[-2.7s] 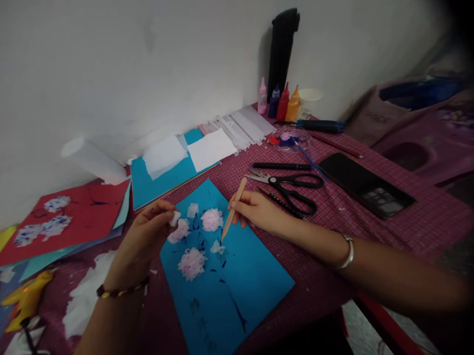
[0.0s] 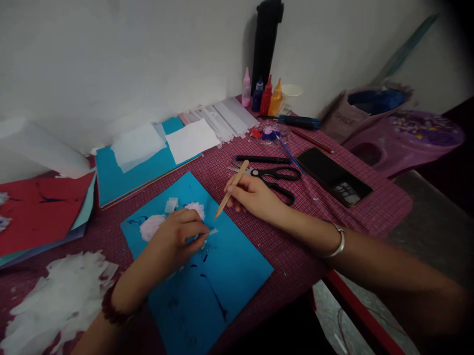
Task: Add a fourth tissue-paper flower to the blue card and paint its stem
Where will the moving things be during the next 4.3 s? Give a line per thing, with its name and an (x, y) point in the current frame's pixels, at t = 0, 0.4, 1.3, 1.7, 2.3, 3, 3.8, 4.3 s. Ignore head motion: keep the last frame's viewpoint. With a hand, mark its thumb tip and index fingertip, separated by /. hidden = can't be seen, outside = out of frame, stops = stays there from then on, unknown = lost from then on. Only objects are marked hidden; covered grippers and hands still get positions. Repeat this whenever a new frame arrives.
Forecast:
wooden craft stick: (232, 188) (224, 201) (219, 210) (216, 213) (220, 212) (217, 211) (222, 201) (206, 234)
small white tissue square: (213, 232) (213, 238) (209, 243) (209, 243) (209, 243) hidden hidden hidden
small white tissue square: (172, 204) (172, 204) (172, 204) (172, 204) (172, 204) (172, 204) (162, 214) (163, 225)
left hand: (208, 232)/(210, 238) (208, 238)/(209, 245) (171, 218)/(175, 216) (167, 216)/(172, 215) (162, 213)/(167, 214) (155, 212)/(159, 211) (157, 221)/(154, 228) (160, 236)/(162, 238)
right hand: (226, 189)/(227, 192) (217, 203)/(217, 206) (214, 213)/(214, 214) (211, 217)/(211, 217) (213, 216)/(217, 218) (212, 212)/(213, 214) (216, 204)/(217, 206) (200, 244)/(196, 251)

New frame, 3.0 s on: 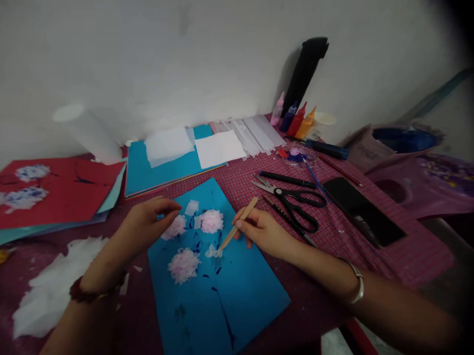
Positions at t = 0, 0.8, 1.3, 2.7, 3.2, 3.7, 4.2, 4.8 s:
wooden craft stick: (239, 223) (247, 215) (228, 246) (234, 232) (223, 235) (221, 233) (230, 225) (235, 218)
small white tissue square: (192, 207) (187, 216) (187, 227) (187, 227) (187, 227) (187, 227) (187, 227) (195, 218)
left hand: (179, 211)/(181, 211) (180, 221)/(175, 228) (180, 237)/(180, 239) (206, 259)/(208, 266) (207, 257)/(209, 262) (208, 256)/(211, 262) (182, 249)/(196, 252) (189, 220)/(189, 226)
right hand: (234, 223)/(235, 225) (241, 216)/(241, 218) (222, 255)/(215, 261) (228, 238)/(224, 244) (217, 241)/(217, 244) (218, 236)/(218, 242) (225, 227)/(224, 231) (229, 218)/(229, 220)

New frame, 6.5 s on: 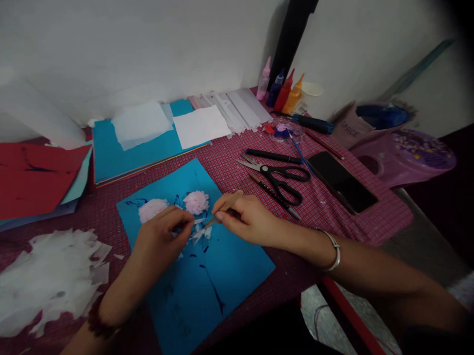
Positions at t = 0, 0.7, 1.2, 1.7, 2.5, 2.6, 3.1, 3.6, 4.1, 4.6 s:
wooden craft stick: (222, 210) (225, 212) (232, 209) (222, 219) (223, 213) (223, 210) (224, 206) (219, 210) (221, 205) (225, 215)
small white tissue square: (198, 222) (201, 231) (204, 233) (204, 232) hidden hidden hidden hidden hidden hidden
small white tissue square: (177, 212) (177, 212) (177, 212) (177, 212) (177, 212) (177, 212) (184, 225) (193, 240) (203, 258) (203, 234)
left hand: (190, 220)/(194, 225) (197, 239)/(201, 244) (199, 240)/(204, 243) (198, 238)/(201, 242) (151, 209)/(153, 212) (156, 208)/(158, 210) (173, 211)/(173, 217) (175, 239)/(172, 249) (197, 248)/(195, 258) (196, 235)/(194, 244)
right hand: (217, 216)/(216, 218) (218, 219)/(217, 224) (223, 217)/(222, 223) (214, 228)/(211, 232) (218, 220)/(215, 225) (218, 217)/(216, 222) (218, 213)/(214, 216) (214, 215)/(212, 219) (214, 210)/(212, 212) (219, 222)/(217, 227)

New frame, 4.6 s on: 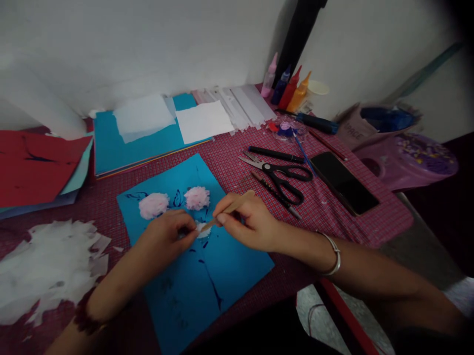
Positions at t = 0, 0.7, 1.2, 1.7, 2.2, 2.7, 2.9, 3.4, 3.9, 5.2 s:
wooden craft stick: (227, 211) (217, 224) (227, 197) (230, 197) (228, 198) (231, 198) (226, 194) (223, 207) (223, 200) (227, 197)
small white tissue square: hidden hidden hidden hidden hidden (22, 241) (82, 245) (145, 255) (152, 259) (201, 233)
left hand: (196, 230)/(194, 239) (167, 218)/(147, 229) (68, 217)/(25, 237) outside (25, 224)/(17, 241) outside (89, 234)/(83, 238) (148, 252)/(146, 256) (158, 255)/(152, 260) (199, 232)/(200, 231)
right hand: (220, 217)/(218, 223) (213, 227)/(209, 232) (223, 191)/(226, 197) (222, 192)/(225, 197) (221, 193)/(224, 197) (221, 194)/(224, 198) (223, 192)/(225, 194) (217, 206)/(218, 208) (219, 201)/(219, 203) (220, 197)/(222, 198)

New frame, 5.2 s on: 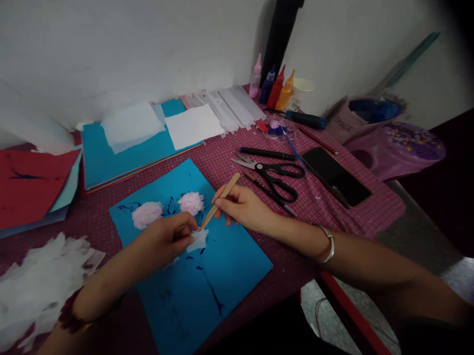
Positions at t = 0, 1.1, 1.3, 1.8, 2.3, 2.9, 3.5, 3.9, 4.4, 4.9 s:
wooden craft stick: (220, 201) (213, 235) (226, 202) (221, 204) (220, 204) (219, 201) (222, 203) (217, 207) stops
left hand: (195, 239)/(196, 238) (162, 213)/(161, 206) (172, 235)/(172, 234) (180, 251)/(189, 250) (188, 243)/(190, 247) (181, 250)/(191, 252) (193, 230)/(194, 239) (197, 228)/(198, 236) outside (62, 249)/(52, 252)
right hand: (214, 201)/(215, 202) (209, 240)/(205, 247) (219, 205)/(219, 208) (214, 205)/(216, 208) (213, 204)/(216, 206) (212, 204)/(214, 206) (214, 204)/(217, 206) (209, 211)/(212, 210) (208, 207)/(213, 209) (205, 207)/(213, 209)

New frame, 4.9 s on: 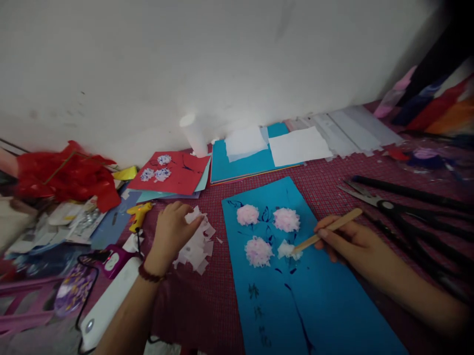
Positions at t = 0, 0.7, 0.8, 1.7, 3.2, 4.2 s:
small white tissue square: hidden hidden hidden (233, 238) hidden (304, 255)
left hand: (201, 215)/(195, 215) (219, 218)/(213, 219) unknown

